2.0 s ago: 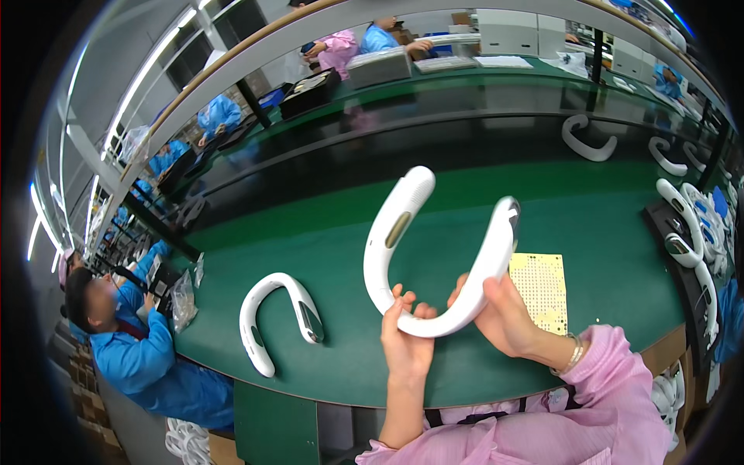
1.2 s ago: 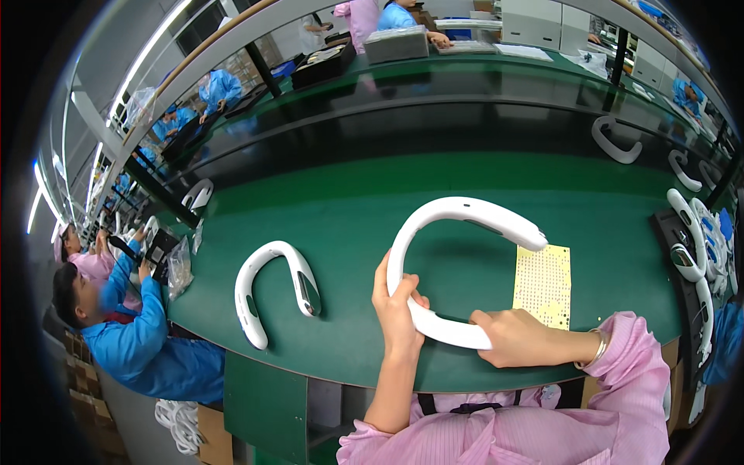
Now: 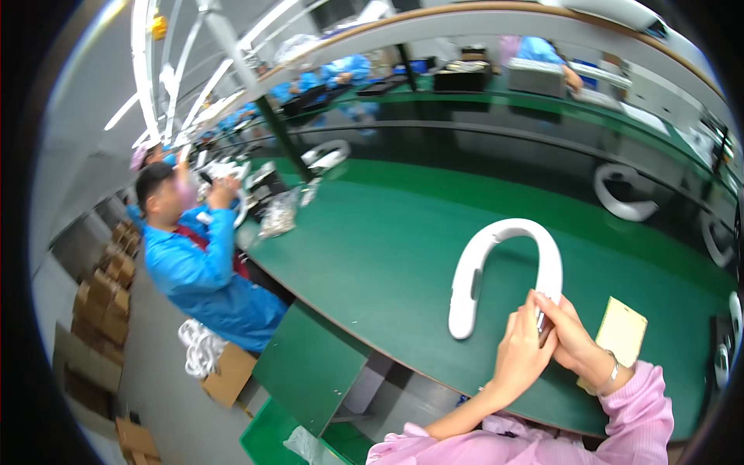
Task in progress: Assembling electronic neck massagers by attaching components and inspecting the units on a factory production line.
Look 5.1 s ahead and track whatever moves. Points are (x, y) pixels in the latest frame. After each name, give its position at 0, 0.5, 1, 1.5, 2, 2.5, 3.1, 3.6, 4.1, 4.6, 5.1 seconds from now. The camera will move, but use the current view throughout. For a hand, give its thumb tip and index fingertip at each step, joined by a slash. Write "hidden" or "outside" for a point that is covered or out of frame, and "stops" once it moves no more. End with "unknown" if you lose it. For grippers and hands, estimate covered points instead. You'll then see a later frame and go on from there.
white U-shaped neck massager: (515, 227) (561, 237) (511, 293) (509, 284) (507, 280) (513, 276) (515, 276) (519, 276) stops
left hand: (558, 329)/(534, 294) (493, 321)/(488, 293) (520, 372)/(510, 348) (537, 380)/(530, 355) (539, 385)/(533, 362) (530, 377)/(533, 354) (532, 372)/(535, 353) (533, 375)/(535, 347) (536, 372)/(538, 348) (530, 369)/(530, 344) (538, 363)/(530, 347)
right hand: (540, 294)/(534, 299) (612, 304)/(585, 297) (558, 292)/(554, 274) (533, 359)/(530, 362) (535, 369)/(535, 360) (539, 381)/(546, 353) (537, 377)/(549, 353) (543, 376)/(556, 348) (544, 376)/(554, 353) (540, 367)/(553, 345) (543, 364)/(555, 346)

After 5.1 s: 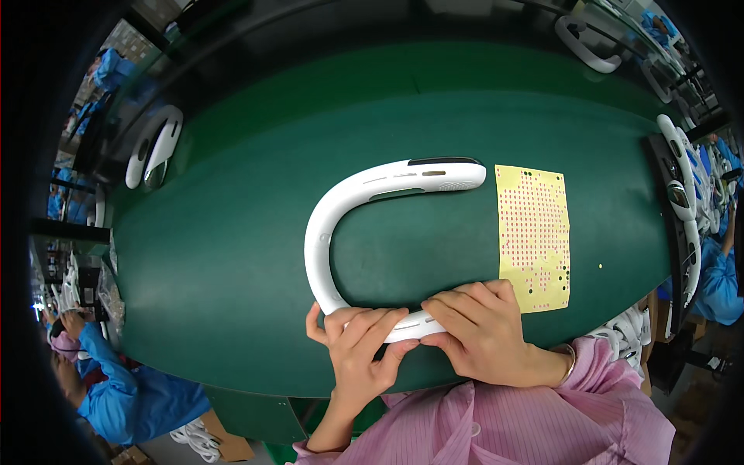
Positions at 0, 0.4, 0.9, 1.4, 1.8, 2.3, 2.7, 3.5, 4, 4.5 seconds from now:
white U-shaped neck massager: (317, 238) (318, 238) (443, 129) (639, 240) (617, 219) (485, 171) (463, 182) (439, 407) (434, 453) hidden
left hand: (421, 340)/(400, 315) (406, 328)/(337, 285) (432, 411)/(402, 294) (348, 295)/(428, 265) (323, 270)/(377, 244) (304, 280)/(336, 258) (309, 290)/(349, 246) (283, 388)/(316, 289) (266, 245)/(332, 257) (295, 251)/(324, 223)
right hand: (430, 337)/(434, 308) (465, 328)/(461, 286) (550, 240)/(553, 187) (589, 235)/(528, 233) (603, 251)/(554, 250) (593, 309)/(533, 275) (546, 339)/(568, 271) (644, 301)/(570, 225) (584, 238)/(535, 188) (511, 48)/(497, 57)

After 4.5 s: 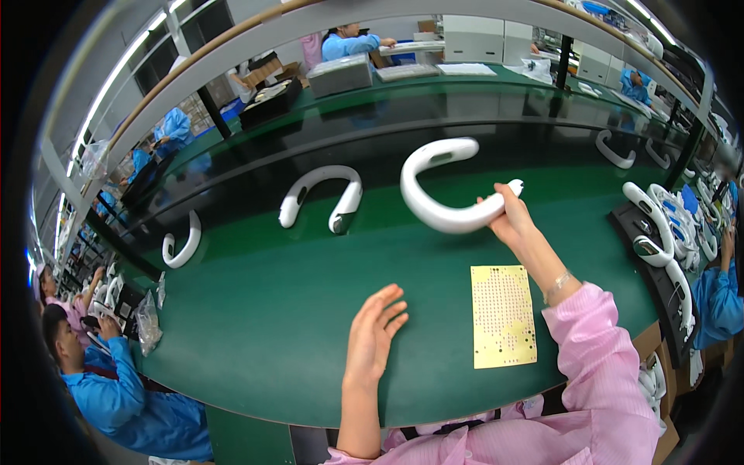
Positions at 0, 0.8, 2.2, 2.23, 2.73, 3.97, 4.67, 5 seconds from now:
white U-shaped neck massager: (421, 205) (530, 158) stops
white U-shaped neck massager: (329, 172) (348, 174) (405, 250) (406, 249) (413, 253) (435, 322) (391, 387) (358, 332)
left hand: (377, 298)/(392, 289) (363, 304)/(365, 296) (342, 345)/(377, 316) (341, 346)/(377, 317) (337, 351)/(372, 325) (375, 383)/(379, 343) (294, 312)/(334, 319) (323, 311)/(333, 299)
right hand: (497, 181)/(492, 189) (366, 199)/(386, 185) (479, 313)/(470, 283) (479, 312)/(471, 283) (482, 315)/(473, 283) (464, 285)/(473, 254) (425, 267)/(426, 271) (398, 284)/(408, 272)

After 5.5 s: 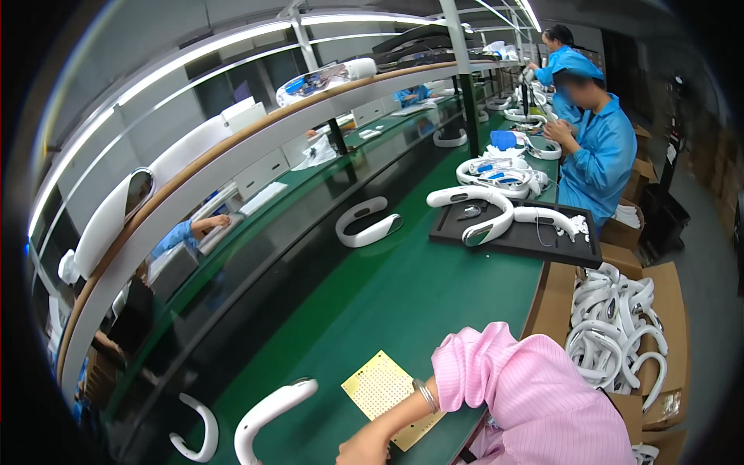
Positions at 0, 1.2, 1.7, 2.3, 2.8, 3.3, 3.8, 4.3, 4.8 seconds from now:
white U-shaped neck massager: (249, 428) (262, 330) stops
white U-shaped neck massager: (208, 448) (208, 448) (216, 438) (234, 430) (236, 439) (238, 444) (248, 439) outside outside
left hand: outside (274, 461)/(268, 455) outside outside outside outside outside outside outside
right hand: outside (250, 399)/(227, 399) (254, 419)/(240, 408) (330, 412)/(327, 413) (331, 419)/(332, 433) (334, 424)/(334, 438) (338, 428)/(334, 433) outside (295, 454)/(274, 438)

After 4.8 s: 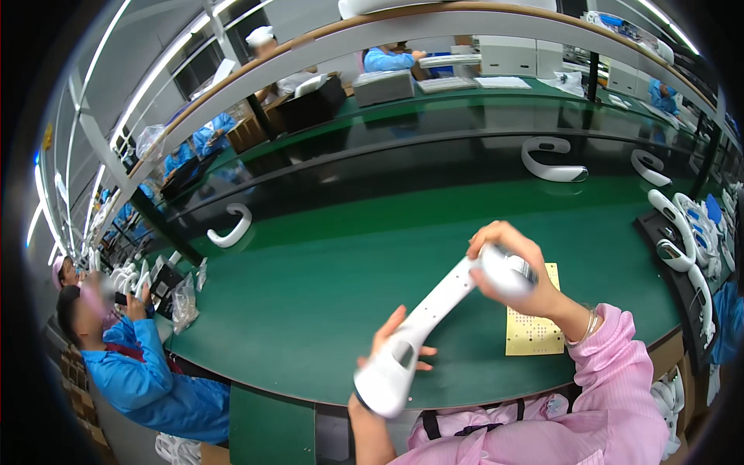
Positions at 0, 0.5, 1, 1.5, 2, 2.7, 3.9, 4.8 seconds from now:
white U-shaped neck massager: (439, 302) (438, 349) (430, 359) (433, 342) (507, 178) stops
white U-shaped neck massager: (238, 230) (238, 230) (238, 230) (238, 230) (238, 230) (238, 230) (429, 232) (447, 246)
left hand: (377, 351)/(398, 311) (341, 325)/(376, 312) (334, 312)/(372, 300) (354, 309)/(375, 293) (436, 344)/(433, 327) (297, 237)/(282, 226) (384, 328)/(418, 286) (422, 321)/(433, 287)
right hand: (473, 277)/(476, 249) (484, 257)/(475, 248) (478, 249)/(470, 261) (465, 262)/(468, 253) (442, 254)/(438, 248) (457, 272)/(449, 254) (484, 283)/(467, 270) (492, 298)/(478, 296)

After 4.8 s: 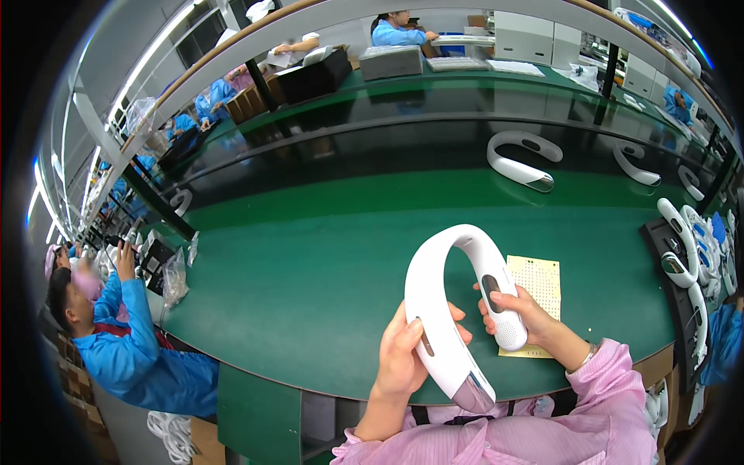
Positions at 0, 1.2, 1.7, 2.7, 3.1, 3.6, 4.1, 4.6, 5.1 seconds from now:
white U-shaped neck massager: (451, 237) (425, 253) (405, 280) (408, 277) (407, 281) (411, 274) (408, 279) (417, 270) (428, 231)
left hand: (417, 320)/(431, 280) (393, 335)/(400, 304) (461, 373)/(448, 344) (460, 374)/(456, 346) (462, 372)/(456, 350) (447, 375)/(442, 348) (453, 369)/(445, 351) (446, 360)/(420, 323) (454, 313)/(444, 289)
right hand: (493, 294)/(478, 289) (479, 287)/(477, 282) (455, 319)/(451, 304) (473, 375)/(475, 343) (473, 369)/(475, 344) (460, 368)/(467, 343) (458, 368)/(466, 343) (484, 362)/(486, 335) (467, 349)/(466, 309)

